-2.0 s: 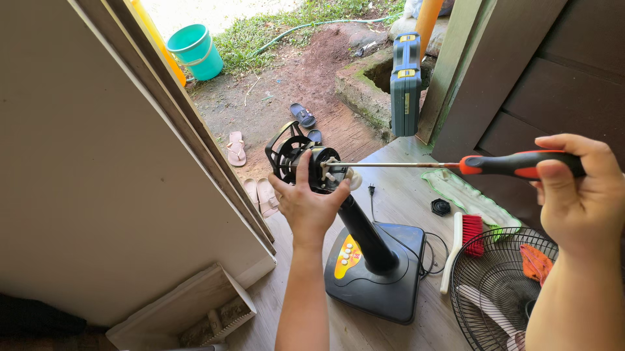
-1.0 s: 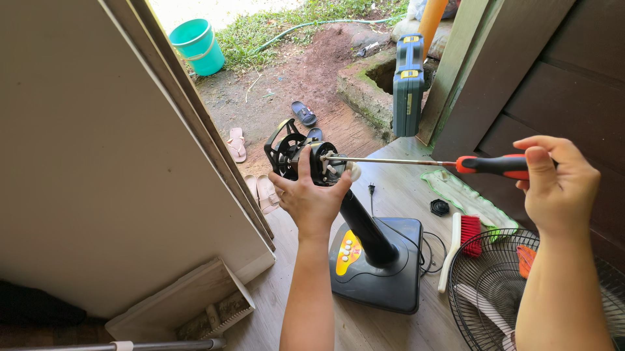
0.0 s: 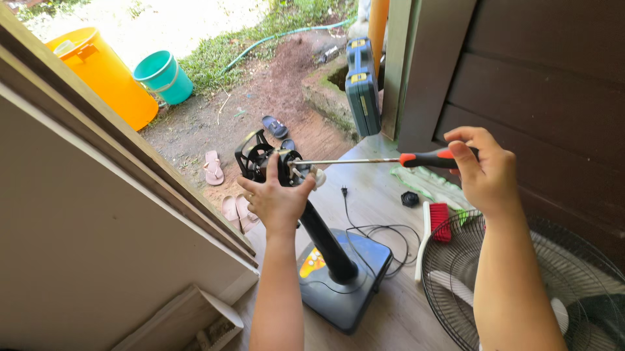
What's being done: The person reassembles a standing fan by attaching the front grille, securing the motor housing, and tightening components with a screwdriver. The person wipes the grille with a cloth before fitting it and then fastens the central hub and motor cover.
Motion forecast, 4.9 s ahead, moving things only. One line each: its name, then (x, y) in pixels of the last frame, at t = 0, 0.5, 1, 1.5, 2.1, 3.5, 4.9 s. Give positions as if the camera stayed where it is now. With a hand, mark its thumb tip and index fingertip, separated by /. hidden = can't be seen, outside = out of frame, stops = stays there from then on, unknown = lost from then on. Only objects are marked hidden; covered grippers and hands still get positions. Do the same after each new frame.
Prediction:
red and black screwdriver: (398, 159) (396, 160) (397, 154) (398, 155) (391, 156) (433, 152) (340, 215)
black fan stand with motor: (312, 222) (310, 224) (310, 221) (313, 222) (309, 223) (311, 228) (287, 251)
left hand: (314, 178)/(272, 152) (309, 179)/(270, 153) (313, 178)/(272, 154) (314, 179)/(273, 151) (308, 177)/(267, 154) (319, 189)/(277, 161) (273, 214)/(239, 197)
right hand: (454, 148)/(454, 138) (442, 167)/(450, 143) (449, 140)/(451, 129) (450, 141)/(452, 132) (439, 160)/(442, 140) (521, 118)/(523, 121) (321, 227)/(318, 218)

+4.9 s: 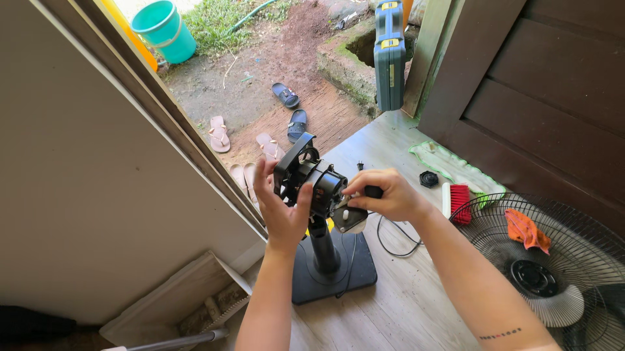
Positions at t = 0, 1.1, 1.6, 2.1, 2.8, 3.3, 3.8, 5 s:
red and black screwdriver: (373, 193) (384, 166) (400, 168) (409, 194) (403, 199) (422, 208) (403, 161) (400, 178)
black fan stand with motor: (320, 229) (328, 201) (348, 192) (349, 196) (352, 188) stops
left hand: (306, 187)/(268, 167) (290, 133)/(292, 143) (313, 118)/(313, 121) (322, 119)/(321, 126) (380, 182)/(342, 151) (378, 186)/(356, 173) (380, 190)/(361, 176) (376, 185)/(354, 164)
right hand: (352, 204)/(348, 195) (357, 157)/(351, 152) (377, 162)/(371, 156) (374, 168)/(372, 160) (378, 158)/(378, 151) (379, 161)/(378, 153) (375, 164)/(376, 155) (373, 192)/(385, 157)

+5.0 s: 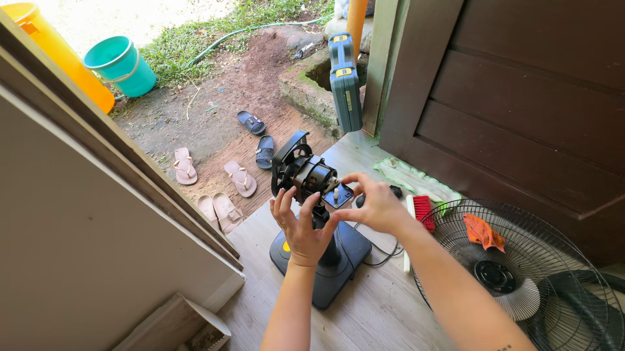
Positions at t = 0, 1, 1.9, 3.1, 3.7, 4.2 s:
red and black screwdriver: (360, 202) (393, 239) (357, 280) (363, 286) stops
black wire grille with open hub ring: (494, 275) (494, 275) (494, 275) (517, 263) (539, 246) (528, 232)
orange cloth: (482, 232) (482, 232) (482, 232) (449, 247) (542, 213) (561, 194)
left hand: (339, 210)/(316, 193) (298, 240)/(290, 235) (347, 298)/(355, 285) (426, 289)/(417, 276) (393, 263)/(386, 232) (380, 269)/(369, 232)
right hand: (337, 217)/(346, 183) (381, 195)/(383, 183) (441, 215)/(447, 226) (447, 254)/(449, 250) (522, 227)/(524, 209) (530, 215)/(527, 200)

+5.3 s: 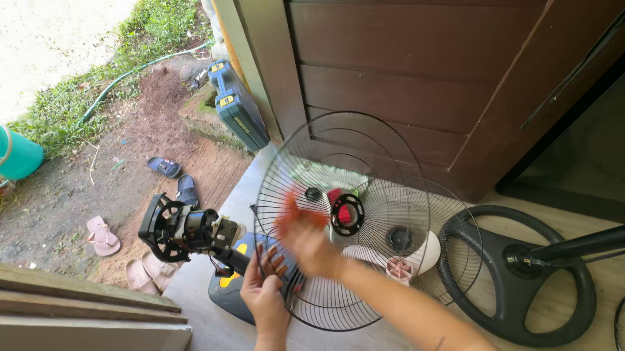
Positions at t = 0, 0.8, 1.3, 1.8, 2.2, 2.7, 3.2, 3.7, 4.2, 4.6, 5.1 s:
black wire grille with open hub ring: (347, 214) (322, 197) (317, 187) (307, 190) (291, 191) (283, 190) (364, 234) (301, 202) (323, 211) (346, 218) (354, 227)
orange cloth: (298, 216) (305, 235) (327, 203) (329, 207) (340, 203) (331, 221) (354, 169) (342, 233) (365, 184) (285, 228) (371, 162)
left hand: (275, 279)/(260, 250) (255, 278)/(233, 244) (250, 281)/(227, 247) (245, 284)/(221, 250) (237, 290)/(207, 258) (230, 294)/(200, 260) (288, 289)/(275, 252) (233, 293)/(212, 257) (251, 291)/(234, 256) (269, 290)/(253, 254) (274, 293)/(259, 255)
right hand: (310, 222)/(296, 211) (319, 233)/(306, 220) (337, 227)/(325, 219) (338, 226)/(327, 203) (337, 217)/(338, 196) (335, 233)/(335, 221) (344, 195)/(343, 188) (348, 235)/(353, 224) (364, 196)/(360, 185) (297, 253)/(283, 242) (380, 174)/(381, 165)

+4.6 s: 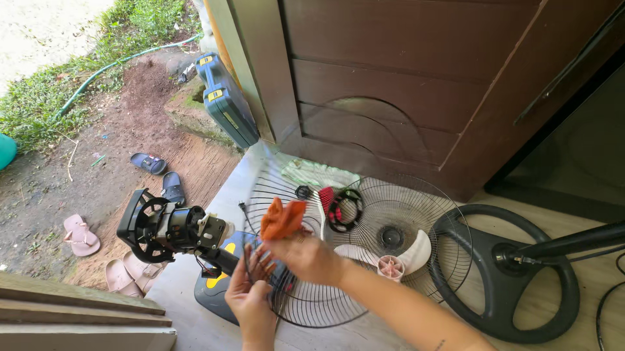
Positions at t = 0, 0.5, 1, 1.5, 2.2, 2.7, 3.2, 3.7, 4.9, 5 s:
black fan stand with motor: (213, 253) (213, 253) (213, 253) (213, 253) (213, 253) (213, 253) (213, 253) (213, 253) (201, 260) (201, 261)
black wire grille with open hub ring: (345, 210) (354, 219) (329, 194) (319, 191) (362, 219) (303, 194) (302, 189) (292, 197) (237, 158) (241, 156)
orange cloth: (282, 219) (372, 152) (301, 267) (342, 249) (295, 212) (385, 219) (378, 274) (317, 296) stops
left hand: (264, 284)/(247, 247) (270, 287)/(253, 248) (271, 267)/(250, 236) (252, 277)/(228, 243) (288, 270)/(275, 236) (244, 278)/(218, 247) (231, 293)/(199, 257) (206, 309)/(173, 276) (214, 255)/(200, 251) (213, 254)/(200, 254)
right hand: (293, 245)/(278, 235) (376, 166)/(378, 156) (300, 280)/(300, 272) (355, 246)/(349, 247) (305, 244)/(300, 240) (395, 225)/(392, 226) (373, 265)/(365, 266) (415, 162)/(362, 159) (325, 188)/(310, 188) (327, 190)/(312, 189)

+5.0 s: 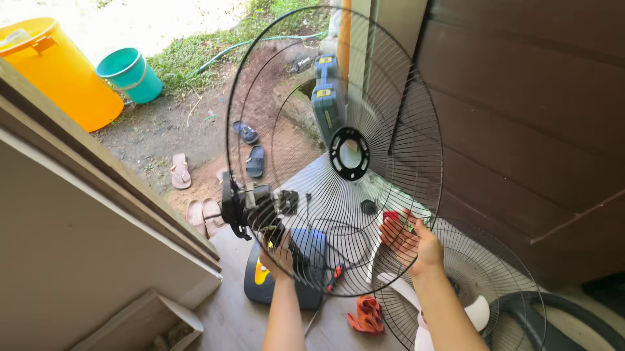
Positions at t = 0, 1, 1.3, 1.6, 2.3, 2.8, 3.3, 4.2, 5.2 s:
black fan stand with motor: (275, 232) (265, 236) (266, 235) (271, 226) (269, 234) (278, 231) (267, 234) (272, 230) (270, 244)
black wire grille with open hub ring: (350, 153) (344, 150) (340, 154) (344, 153) (347, 154) (335, 157) (358, 148) (298, 218) (272, 209)
left hand: (288, 230)/(277, 225) (244, 234)/(207, 186) (247, 223)/(219, 191) (263, 196)/(228, 177) (232, 169)/(227, 180) (220, 199)/(218, 192) (270, 238)/(267, 228) (261, 235)/(254, 227) (163, 278)/(142, 261)
right hand: (422, 217)/(405, 210) (414, 220)/(396, 213) (416, 218)/(399, 212) (424, 219)/(407, 213) (432, 217)/(415, 211) (429, 214)/(409, 207) (442, 216)/(423, 211) (408, 210)/(389, 204) (359, 232)/(348, 233)

